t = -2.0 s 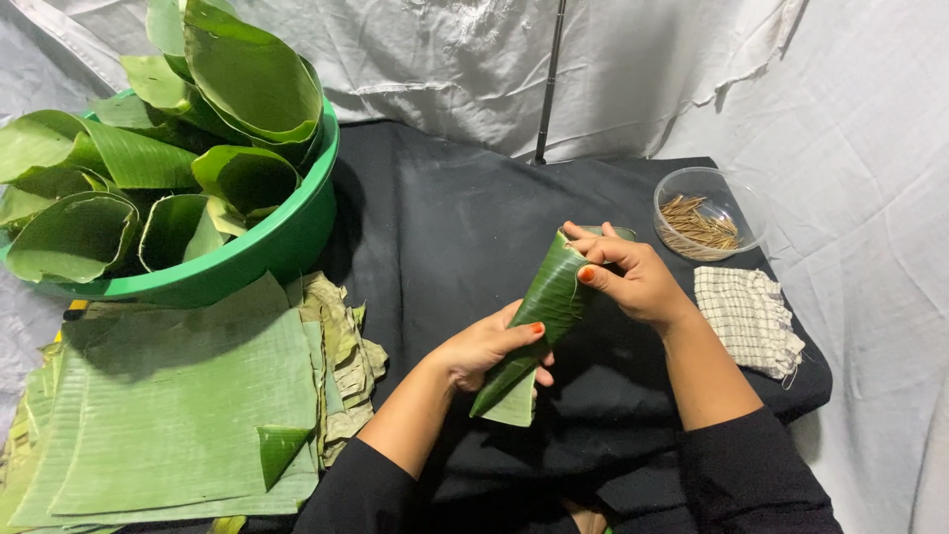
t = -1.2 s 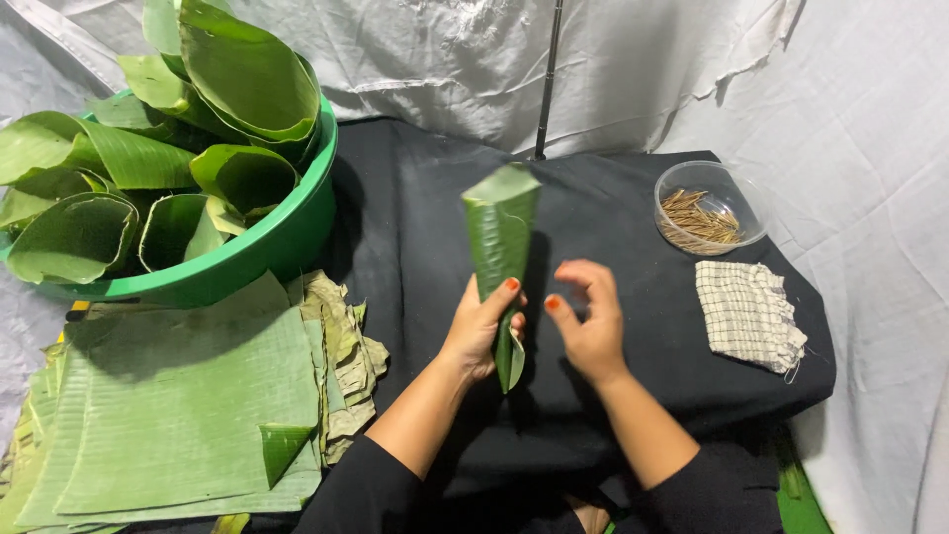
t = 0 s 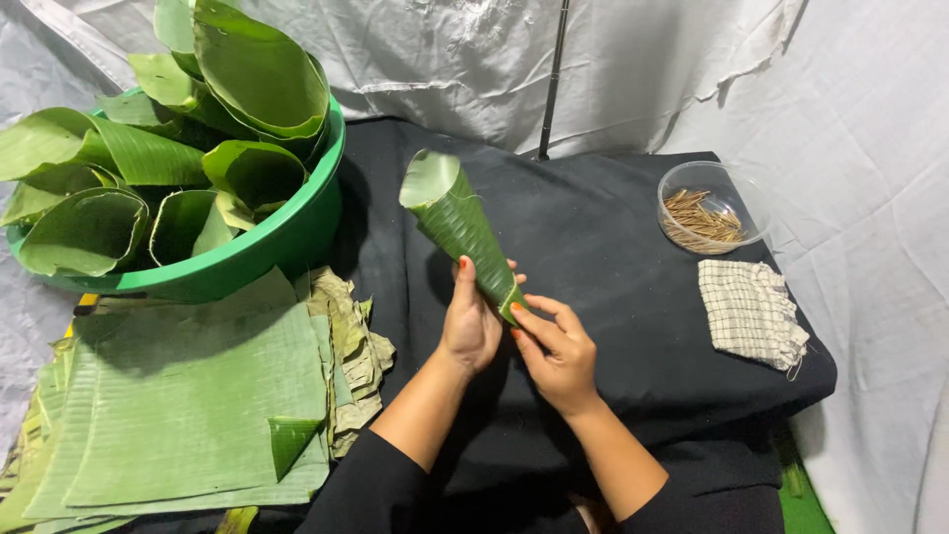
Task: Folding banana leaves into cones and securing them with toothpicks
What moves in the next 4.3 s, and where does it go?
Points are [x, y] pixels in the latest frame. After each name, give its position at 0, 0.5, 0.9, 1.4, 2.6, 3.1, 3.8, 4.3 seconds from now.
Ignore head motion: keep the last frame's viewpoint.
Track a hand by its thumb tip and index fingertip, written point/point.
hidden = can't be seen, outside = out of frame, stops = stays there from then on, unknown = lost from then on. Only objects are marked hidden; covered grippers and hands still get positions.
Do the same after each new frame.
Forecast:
rolled banana leaf cone: [463, 234] [444, 249] [451, 252] [465, 256] [485, 252] [601, 233] [615, 292] [631, 293]
left hand: [459, 257]/[484, 252] [496, 264]/[488, 260] [508, 269]/[504, 268] [523, 274]/[527, 271] [514, 249]/[499, 242] [608, 266]/[619, 235] [661, 247]/[652, 254] [641, 232]/[640, 233]
right hand: [517, 328]/[514, 309] [516, 318]/[514, 299] [519, 322]/[518, 302] [530, 319]/[533, 302] [549, 318]/[549, 303] [664, 283]/[664, 269] [676, 253]/[708, 209] [729, 205]/[726, 191]

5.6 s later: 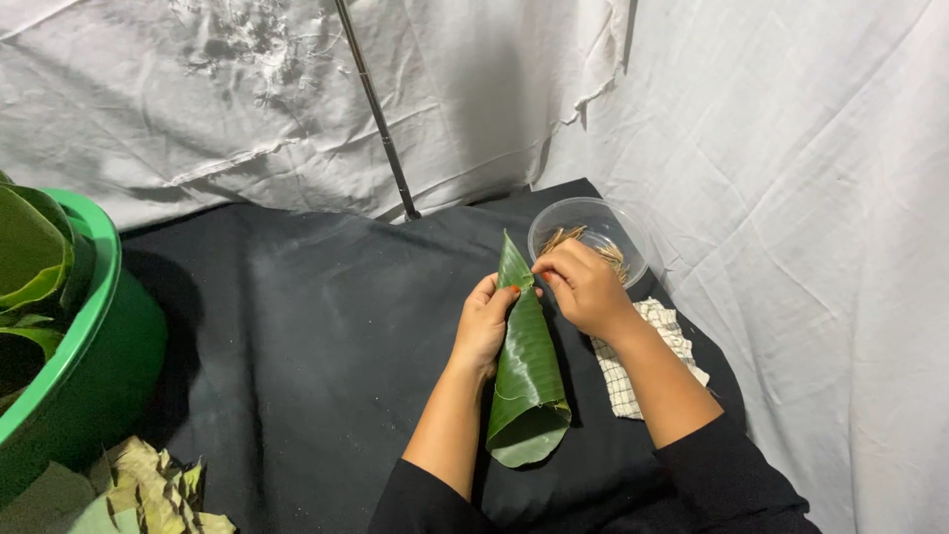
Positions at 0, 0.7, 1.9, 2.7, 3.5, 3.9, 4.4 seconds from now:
rolled banana leaf cone: [525, 360] [524, 359] [513, 359] [526, 368] [512, 327] [480, 243] [452, 228]
left hand: [514, 290]/[517, 279] [517, 291]/[522, 277] [519, 290]/[528, 277] [537, 301]/[549, 289] [377, 300]/[475, 270] [397, 329]/[422, 236] [471, 265]/[463, 236]
right hand: [546, 270]/[536, 271] [535, 279]/[530, 272] [537, 276]/[535, 278] [549, 267]/[557, 218] [606, 235]/[612, 230] [607, 233]/[613, 240] [529, 315]/[539, 315]

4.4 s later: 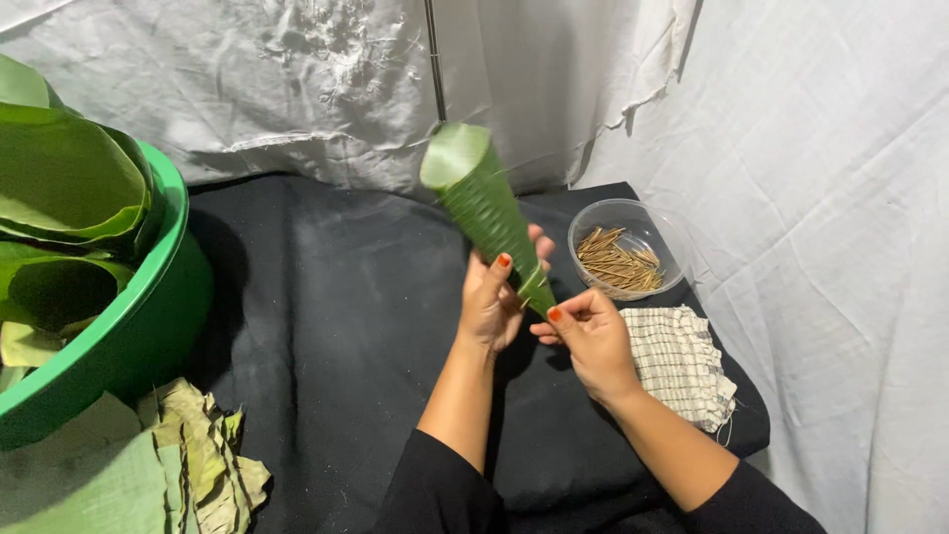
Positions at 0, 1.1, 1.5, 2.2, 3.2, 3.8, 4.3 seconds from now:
rolled banana leaf cone: [491, 215] [546, 303] [361, 367] [122, 229] [25, 278] outside outside
flat banana leaf sheet: [77, 487] [77, 487] [77, 487] [77, 487] [77, 487] [77, 487] [222, 392]
left hand: [506, 252]/[498, 226] [464, 370]/[472, 349] [290, 425]/[311, 408] [71, 268]/[75, 261] outside/[7, 240] outside outside
right hand: [555, 308]/[564, 310] [599, 290]/[570, 262] [456, 314]/[403, 291] [201, 187]/[155, 156] [166, 222]/[143, 207] [149, 357]/[122, 338] [161, 523]/[124, 500]

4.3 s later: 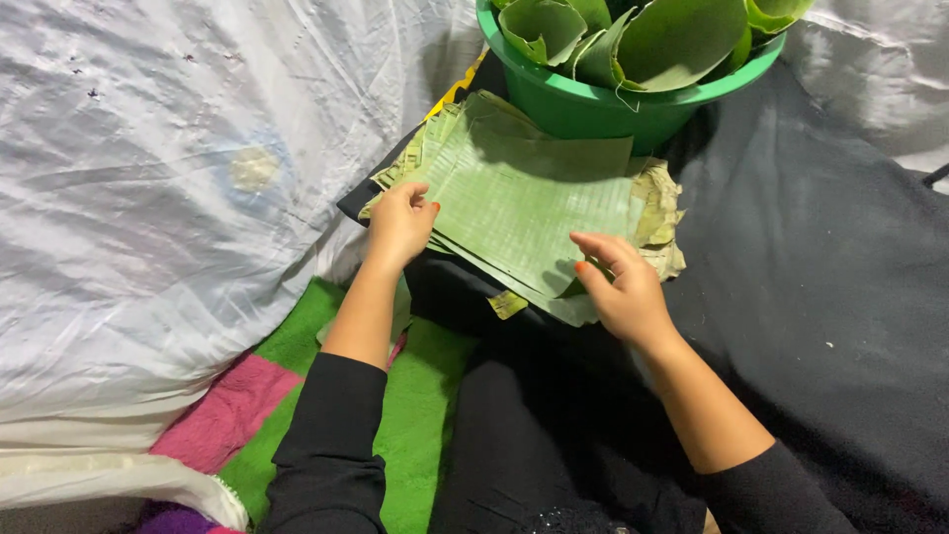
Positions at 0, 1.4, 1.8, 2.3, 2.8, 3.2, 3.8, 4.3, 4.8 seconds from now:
flat banana leaf sheet: [531, 223] [571, 235] [622, 238] [809, 283] outside [909, 344] [920, 349] [916, 352] [895, 344]
white checkered cloth: outside outside outside outside outside outside outside outside [853, 351]
left hand: [433, 208]/[426, 193] [452, 242]/[454, 249] [488, 229]/[492, 228] [629, 253]/[631, 250] [748, 290]/[751, 289] [748, 309]/[746, 306] [747, 328]/[756, 307] [745, 327]/[755, 311] [739, 332]/[747, 308]
right hand: [576, 269]/[571, 238] [654, 300]/[673, 271] [690, 314]/[703, 296] [868, 377]/[893, 360] outside outside outside outside [828, 362]/[851, 331]

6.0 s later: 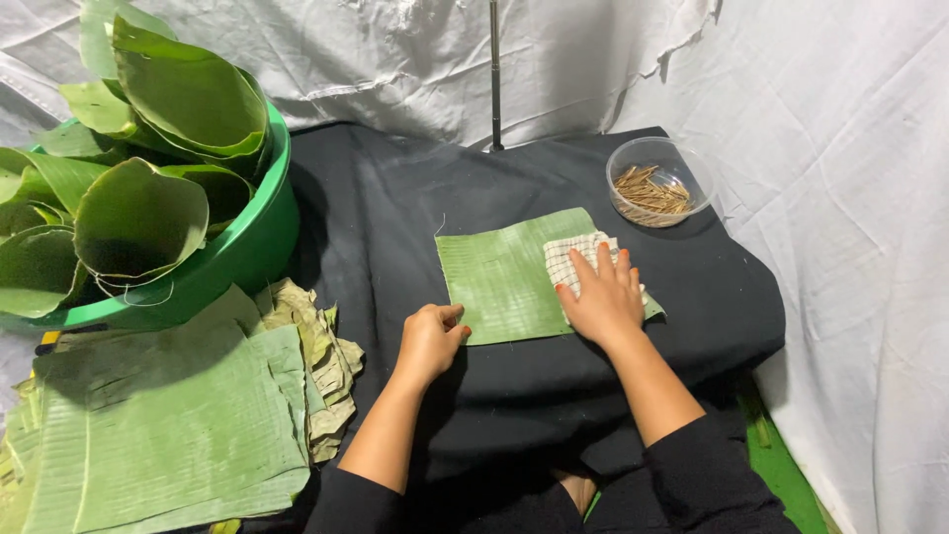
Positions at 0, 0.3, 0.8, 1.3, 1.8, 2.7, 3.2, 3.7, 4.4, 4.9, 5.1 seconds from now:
white checkered cloth: [587, 270] [511, 283] [572, 262] [518, 256] [542, 244] [527, 256] [596, 277] [528, 299] [580, 297] [551, 312] [551, 312]
left hand: [463, 332]/[459, 309] [461, 334]/[459, 310] [463, 332]/[447, 302] [460, 334]/[448, 306] [459, 333]/[435, 292] [461, 333]/[447, 297] [463, 334]/[448, 297] [464, 334]/[449, 299] stops
right hand: [563, 290]/[575, 256] [498, 306]/[500, 269] [553, 282]/[560, 249] [501, 279]/[505, 246] [517, 265]/[530, 233] [506, 281]/[514, 248] [574, 296]/[584, 260] [510, 326]/[513, 288] [554, 320]/[564, 283] [617, 296]/[617, 268] [644, 307]/[647, 286]

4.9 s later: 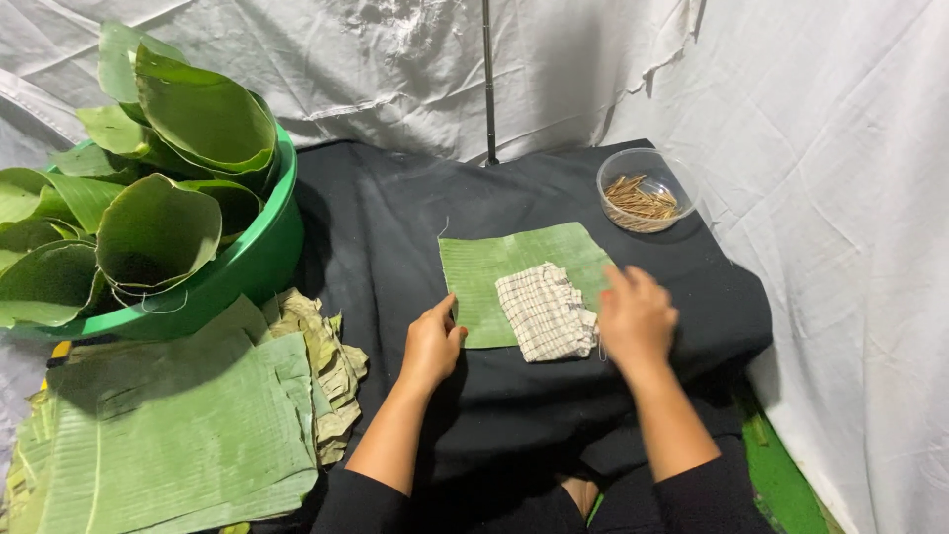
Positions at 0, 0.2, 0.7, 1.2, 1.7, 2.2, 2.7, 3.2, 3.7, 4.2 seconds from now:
white checkered cloth: [544, 311] [544, 311] [539, 305] [511, 302] [516, 302] [472, 306] [536, 286] [465, 284] [491, 254] [478, 260]
left hand: [462, 333]/[449, 298] [463, 331]/[452, 304] [587, 334]/[553, 299] [572, 312]/[545, 288] [575, 316]/[550, 287] [525, 321]/[503, 292] [589, 307]/[572, 277] [514, 295]/[498, 269] [538, 266]/[525, 244] [531, 272]/[513, 248]
right hand: [606, 294]/[605, 268] [632, 306]/[634, 285] [633, 309]/[632, 289] [630, 306]/[630, 289] [624, 311]/[621, 297] [630, 307]/[637, 294] [627, 307]/[641, 311] stops

